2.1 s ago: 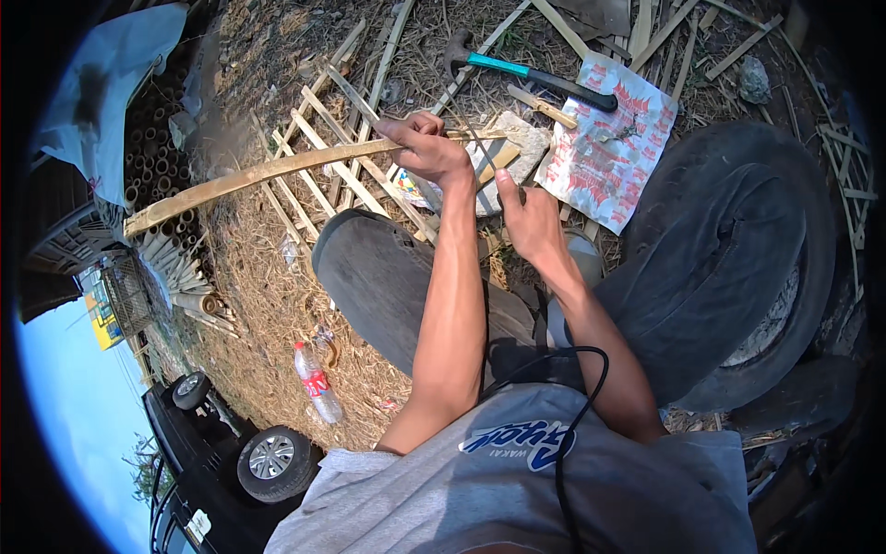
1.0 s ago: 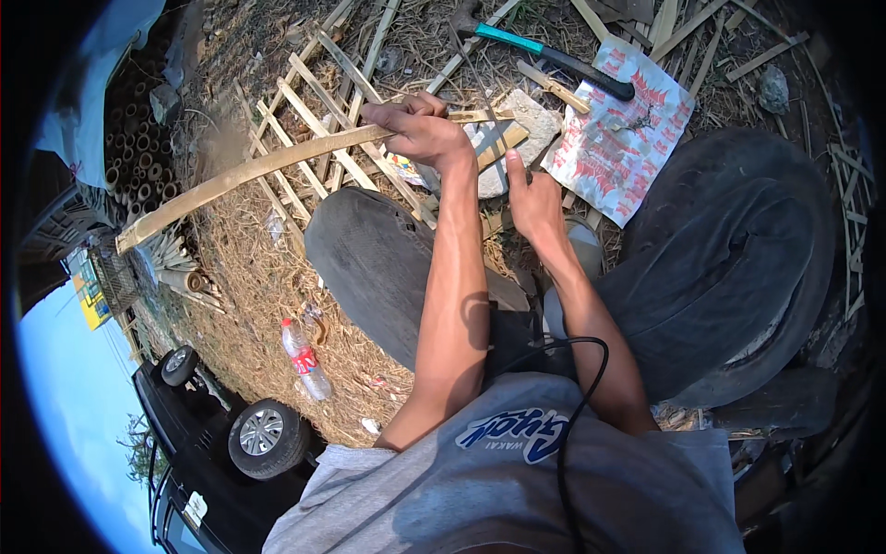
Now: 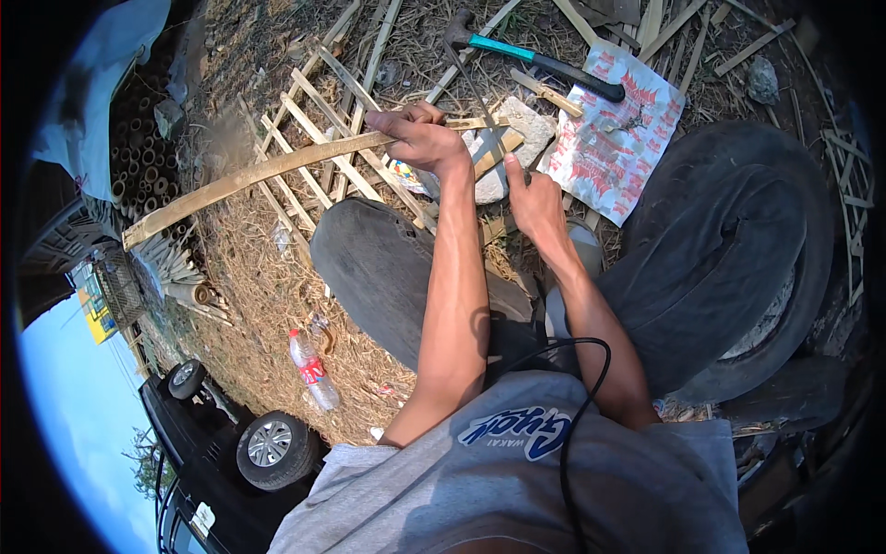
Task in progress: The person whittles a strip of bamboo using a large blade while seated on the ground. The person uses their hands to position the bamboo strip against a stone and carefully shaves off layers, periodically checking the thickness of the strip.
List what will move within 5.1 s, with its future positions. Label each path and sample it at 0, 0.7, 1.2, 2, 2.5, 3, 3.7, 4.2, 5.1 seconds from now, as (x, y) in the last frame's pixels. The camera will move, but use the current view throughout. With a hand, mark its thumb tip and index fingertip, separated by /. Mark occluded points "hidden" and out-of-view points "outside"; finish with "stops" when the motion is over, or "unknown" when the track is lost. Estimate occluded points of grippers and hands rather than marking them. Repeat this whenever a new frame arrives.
long bamboo strip: (318, 152) (316, 158) (307, 156) (312, 155) (316, 154) (315, 136) (318, 144) (335, 150) (341, 164)
machete with black handle: (490, 122) (488, 130) (497, 113) (494, 123) (501, 115) (497, 113) (531, 94) (489, 115) (471, 134)
left hand: (361, 121)/(411, 128) (367, 120)/(413, 131) (376, 113)/(415, 125) (375, 114)/(423, 131) (369, 117)/(425, 132) (374, 102)/(412, 109) (374, 102)/(422, 124) (376, 112)/(420, 125) (364, 126)/(403, 138)
right hand: (506, 158)/(521, 194) (505, 157)/(521, 193) (510, 160)/(524, 192) (515, 157)/(530, 193) (522, 153)/(534, 195) (526, 151)/(531, 191) (539, 131)/(535, 171) (512, 160)/(520, 187) (487, 165)/(503, 202)

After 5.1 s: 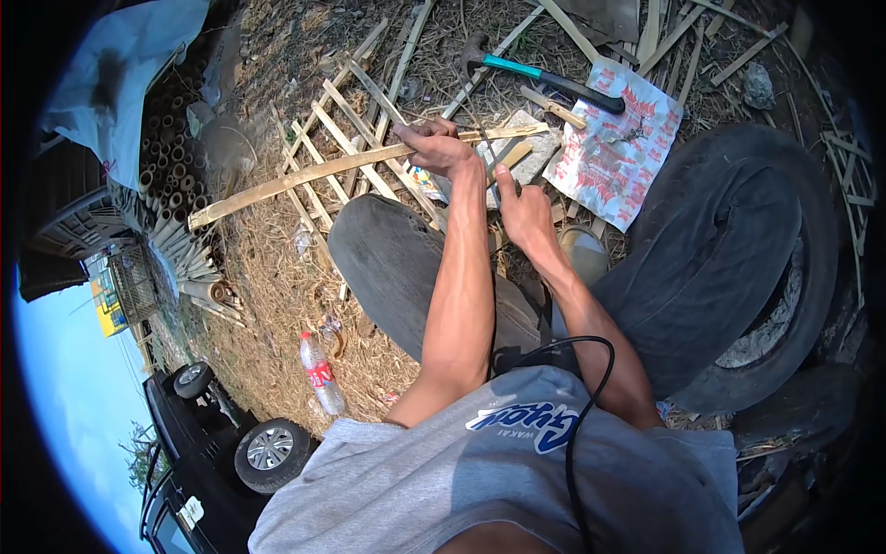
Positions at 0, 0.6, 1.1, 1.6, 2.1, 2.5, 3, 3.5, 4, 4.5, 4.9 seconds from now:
long bamboo strip: (367, 158) (365, 153) (359, 155) (362, 149) (357, 159) (379, 168) (351, 146) (313, 199) (323, 235) (336, 239) (317, 255)
machete with black handle: (486, 140) (496, 141) (516, 131) (513, 130) (493, 138) (527, 137) (496, 119) (502, 117) (404, 144) (431, 150) (407, 167)
left hand: (389, 125)/(424, 139) (377, 105)/(414, 123) (370, 120)/(421, 144) (375, 116)/(423, 145) (369, 118)/(418, 147) (387, 117)/(433, 148) (384, 118)/(411, 108) (295, 157)/(354, 180) (298, 196)/(352, 218) (307, 198)/(362, 225) (296, 218)/(341, 238)
right hand: (499, 166)/(515, 205) (510, 158)/(526, 202) (522, 158)/(536, 201) (519, 166)/(530, 204) (508, 166)/(520, 202) (534, 162)/(539, 210) (520, 161)/(526, 213) (523, 168)/(526, 212) (452, 211)/(475, 247) (478, 216)/(498, 259) (449, 226)/(473, 255)

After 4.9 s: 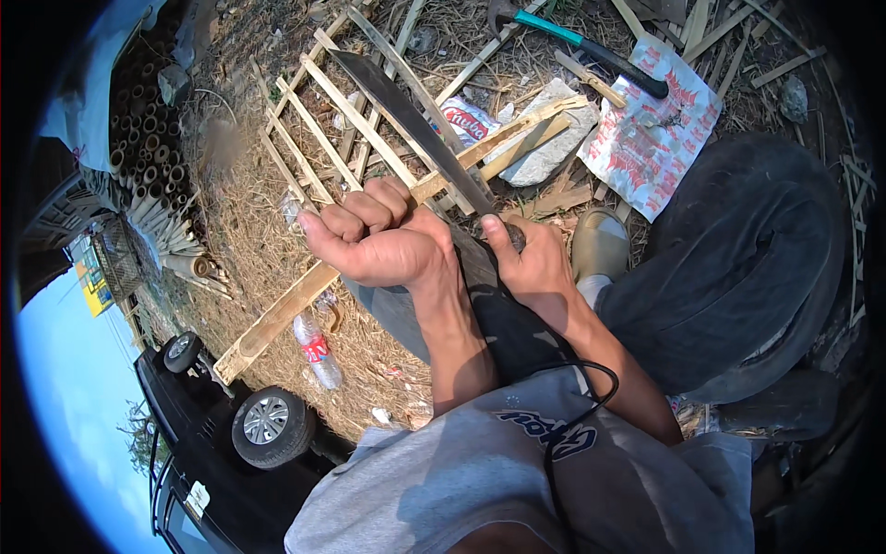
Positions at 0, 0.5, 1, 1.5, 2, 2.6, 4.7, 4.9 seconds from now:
long bamboo strip: (330, 269) (363, 293) (358, 309) (354, 279) (367, 296) (343, 271) (327, 230) (332, 239)
machete with black handle: (429, 141) (452, 132) (489, 135) (572, 131) (549, 118) (548, 111) (437, 106) (436, 92)
left hand: (297, 221)/(358, 244) (319, 228)/(396, 257) (317, 236)/(402, 258) (316, 217)/(400, 248) (318, 216)/(410, 248) (348, 212)/(393, 249) (300, 164)/(365, 202) (307, 173)/(372, 209)
right hand: (483, 219)/(503, 246) (510, 216)/(519, 242) (537, 210)/(536, 235) (568, 184)/(562, 225) (562, 182)/(558, 223) (562, 172)/(562, 216) (501, 199)/(504, 242) (485, 176)/(498, 219)

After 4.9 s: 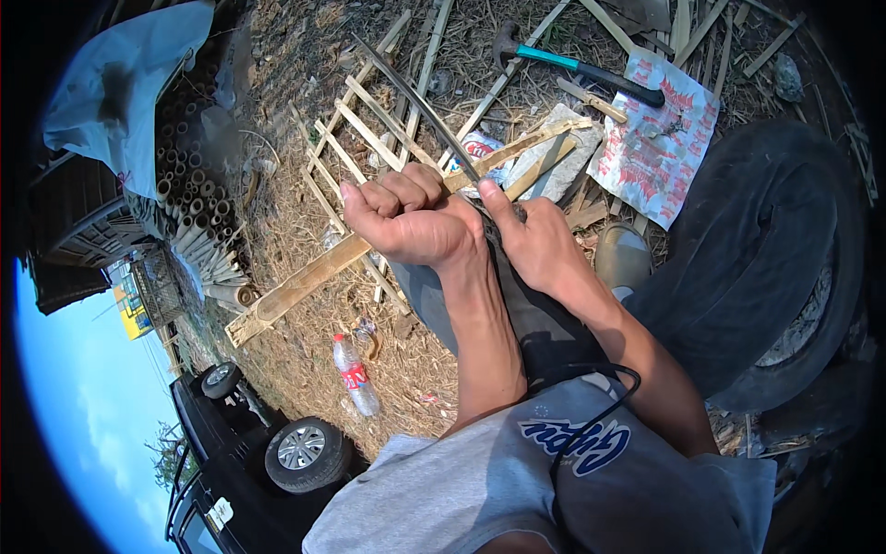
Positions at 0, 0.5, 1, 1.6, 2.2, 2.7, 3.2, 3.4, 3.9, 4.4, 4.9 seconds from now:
long bamboo strip: (357, 244) (349, 262) (358, 252) (351, 249) (346, 257) (359, 259) (364, 251) (343, 244) (340, 242) (342, 234) (343, 246)
machete with black handle: (440, 126) (433, 155) (442, 130) (457, 147) (434, 159) (449, 160) (526, 139) (490, 143) (466, 155) (519, 136) (493, 136)
left hand: (337, 191)/(390, 221) (335, 206)/(386, 234) (334, 204)/(387, 230) (329, 203)/(385, 233) (327, 208)/(382, 238) (332, 204)/(389, 232) (346, 189)/(402, 222) (330, 186)/(376, 218) (327, 191)/(374, 219) (325, 185)/(373, 209) (326, 190)/(373, 220)
right hand: (485, 192)/(507, 233) (481, 213)/(496, 234) (484, 211)/(507, 243) (512, 208)/(529, 263) (492, 218)/(513, 260) (509, 208)/(523, 247) (556, 192)/(559, 237) (529, 204)/(541, 243) (527, 215)/(533, 251) (538, 200)/(549, 243) (537, 187)/(545, 234)

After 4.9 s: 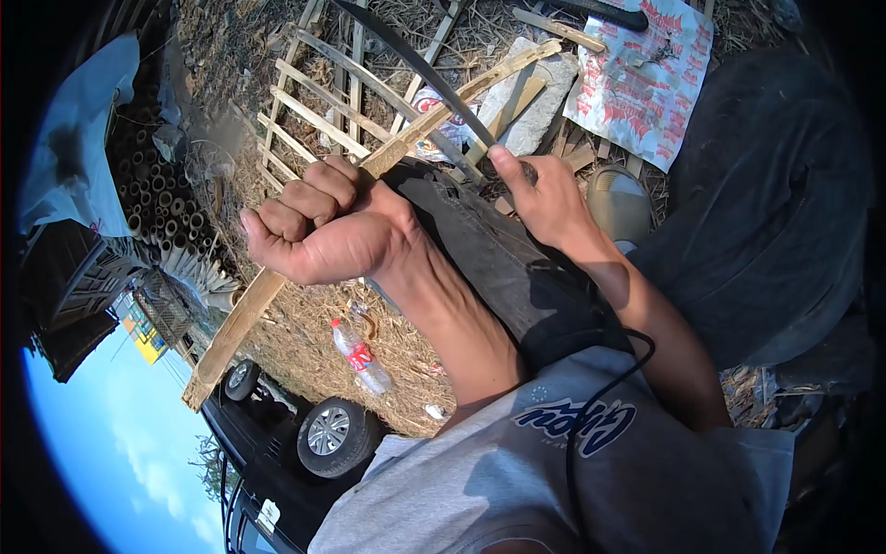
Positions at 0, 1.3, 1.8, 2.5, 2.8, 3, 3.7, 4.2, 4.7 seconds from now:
long bamboo strip: (273, 280) (423, 49) hidden outside outside (349, 100) (345, 184) (336, 354) (386, 358)
machete with black handle: (443, 89) hidden hidden hidden hidden outside outside (491, 90) (529, 87)
left hand: (237, 222)/(301, 237) (311, 130)/(376, 79) unknown
right hand: (506, 143)/(525, 194) outside unknown

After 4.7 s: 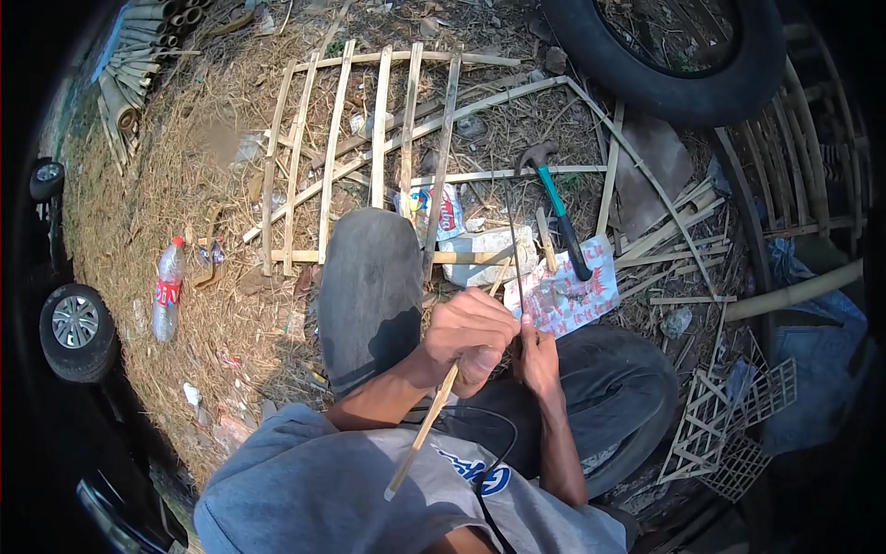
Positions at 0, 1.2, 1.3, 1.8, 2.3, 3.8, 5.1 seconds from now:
long bamboo strip: (451, 377) (352, 311) (358, 317) (365, 330) (355, 324) (445, 283) (499, 287)
machete with black handle: (516, 263) (469, 240) (470, 241) (494, 242) (453, 238) (477, 230) (520, 246)
left hand: (485, 342)/(462, 353) (365, 256)/(392, 297) (376, 263)/(397, 304) (375, 279)/(399, 312) (373, 269)/(392, 306) (352, 249)/(374, 292) (440, 305)/(425, 322)
right hand: (526, 315)/(516, 351) (472, 318)/(465, 349) (483, 314)/(469, 345) (495, 313)/(484, 356) (467, 323)/(456, 362) (474, 291)/(453, 326) (511, 285)/(485, 307)

